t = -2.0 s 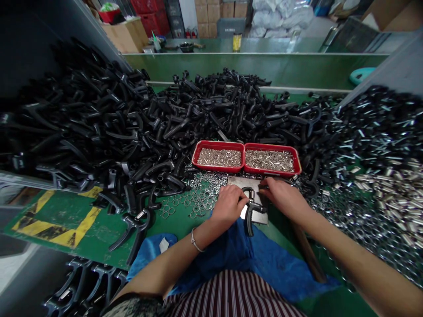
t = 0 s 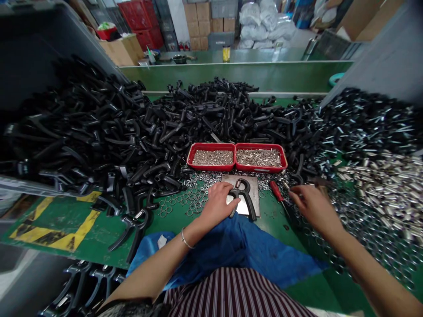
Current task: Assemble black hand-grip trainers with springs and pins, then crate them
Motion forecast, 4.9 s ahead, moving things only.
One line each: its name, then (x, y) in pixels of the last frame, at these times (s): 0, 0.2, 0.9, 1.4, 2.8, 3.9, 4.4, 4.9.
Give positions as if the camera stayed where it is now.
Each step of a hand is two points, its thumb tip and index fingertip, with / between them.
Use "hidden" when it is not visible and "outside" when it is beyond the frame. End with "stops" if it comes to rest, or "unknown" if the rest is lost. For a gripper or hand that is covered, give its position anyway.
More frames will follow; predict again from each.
wooden-handled hammer: (329, 216) (329, 216) (329, 216) (329, 216) (329, 216) (329, 216) (318, 220) (333, 216)
red-handled screwdriver: (278, 195) (274, 188) (258, 177) (248, 179) (265, 199) stops
left hand: (237, 200)/(235, 188) (239, 201)/(237, 189) (239, 201)/(235, 190) (240, 201)/(235, 191) (204, 153)/(205, 154) (235, 197)/(239, 191) (216, 164)/(219, 163) (208, 157)/(208, 159)
right hand: (290, 194)/(292, 192) (272, 194)/(280, 194) (251, 176)/(254, 178) (238, 184)/(244, 183) (220, 158)/(220, 159) (241, 194)/(239, 195) (306, 204)/(316, 199) (313, 209)/(312, 195)

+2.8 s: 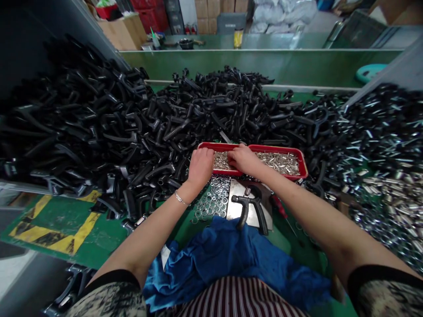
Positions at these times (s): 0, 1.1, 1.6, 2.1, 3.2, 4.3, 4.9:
wooden-handled hammer: (342, 220) (342, 220) (340, 240) (366, 244) (298, 233) (290, 206) (284, 207)
left hand: (214, 156)/(214, 156) (247, 209)/(252, 201) (227, 170)/(230, 168) (217, 159)/(217, 161) (250, 185)/(252, 186) (253, 212)/(256, 207) (255, 213)/(249, 205)
right hand: (231, 161)/(230, 162) (254, 206)/(251, 205) (329, 222)/(340, 216) (344, 234)/(340, 215) (291, 222)/(290, 234) (287, 204)/(284, 206) (283, 208)/(283, 215)

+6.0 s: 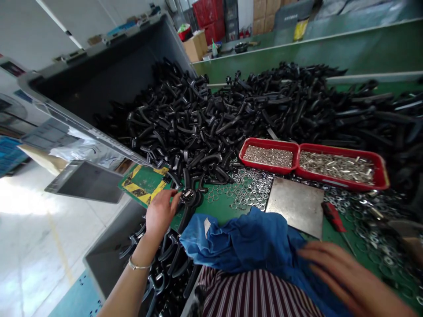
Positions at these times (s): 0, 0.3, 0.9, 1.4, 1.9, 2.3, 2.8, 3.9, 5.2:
black grip handle with spring mount: hidden hidden (250, 179) (263, 185) (256, 183) (289, 194) (292, 197) (317, 219) (290, 190)
silver coil spring: hidden hidden hidden hidden hidden (317, 205) (320, 201) (321, 213) (286, 179)
left hand: (184, 194)/(181, 193) (208, 183)/(205, 179) (250, 183)/(253, 177) (257, 185)/(260, 184) (275, 181)/(272, 178) (314, 199)/(309, 194) (312, 204)/(306, 199) (336, 223)/(331, 220) (296, 180)/(294, 184)
right hand: (302, 275)/(284, 260) (269, 270)/(263, 272) (332, 244)/(320, 235) outside outside (329, 204)/(327, 206) (325, 200)/(327, 206) (326, 199)/(321, 200) (302, 197)/(301, 193)

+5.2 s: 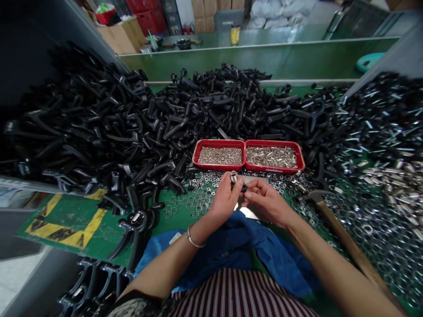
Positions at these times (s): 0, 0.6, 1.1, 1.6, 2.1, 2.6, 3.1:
black grip handle with spring mount: (238, 189) (243, 192) (244, 198) (252, 206) (251, 200) (247, 202) (250, 204)
silver coil spring: (233, 179) (244, 172) (245, 176) (250, 180) (250, 181) (244, 186) (243, 185)
black-knobbed adjusting screw: hidden hidden hidden (266, 200) (258, 194) (252, 198) (255, 201)
left hand: (241, 179)/(241, 181) (243, 174)/(243, 178) (247, 177)/(246, 183) (255, 183)/(256, 188) (255, 184)/(251, 189) (250, 188)/(251, 189) (248, 188)/(248, 191)
right hand: (247, 194)/(247, 189) (292, 196)/(285, 187) (371, 178)/(371, 175) (270, 205)/(269, 198) (260, 196)/(259, 203) (255, 197)/(250, 213) (252, 204)/(254, 213)

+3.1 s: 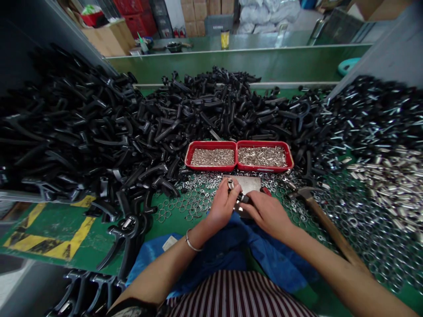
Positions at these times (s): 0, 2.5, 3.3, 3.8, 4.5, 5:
wooden-handled hammer: (332, 229) (328, 239) (279, 222) (313, 248) (291, 229) (294, 214)
black grip handle with spring mount: (241, 203) hidden hidden (253, 195) (239, 199) (239, 198)
silver coil spring: (231, 185) (321, 212) (321, 212) (321, 212) (252, 195) (251, 194)
black-knobbed adjusting screw: (245, 200) hidden hidden (263, 205) (241, 207) hidden
left hand: (238, 188)/(239, 190) (252, 154)/(252, 156) (256, 153)/(252, 152) (242, 170)/(237, 168) (241, 186)/(237, 190) (247, 209)/(243, 181)
right hand: (242, 203)/(245, 212) (325, 233)/(325, 225) (284, 241)/(287, 228) (294, 228)/(292, 223) (281, 220)/(278, 214) (280, 210)/(273, 199)

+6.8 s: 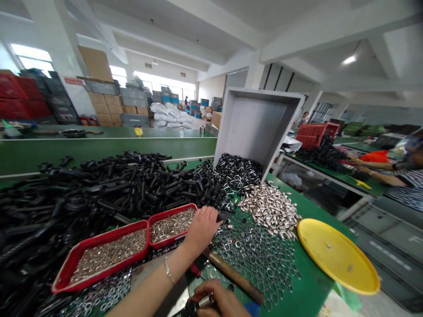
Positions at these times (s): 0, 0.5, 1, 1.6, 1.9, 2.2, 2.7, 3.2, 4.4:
black grip handle with spring mount: (191, 308) outside (172, 316) (171, 313) outside outside (158, 315) stops
black hooked grip handle: (223, 217) (146, 308) (152, 312) (160, 290) (162, 313) (158, 294) (147, 300) (147, 300) (158, 283)
silver coil spring: (206, 301) (178, 280) (164, 274) (168, 276) (177, 294) (172, 277) (168, 281) (168, 281) (170, 277)
left hand: (218, 220)/(216, 217) (136, 287)/(142, 283) (140, 288)/(149, 292) (147, 294)/(148, 288) outside/(154, 305) (159, 304)/(158, 282) (156, 232)/(157, 235) (164, 226)/(163, 230) (146, 287)/(146, 293)
right hand: outside/(194, 297) (166, 295)/(169, 307) (153, 286)/(163, 293) (151, 291)/(161, 301) outside (151, 286)/(154, 292) (172, 224)/(174, 225) (171, 218)/(171, 219) (166, 265)/(169, 265)

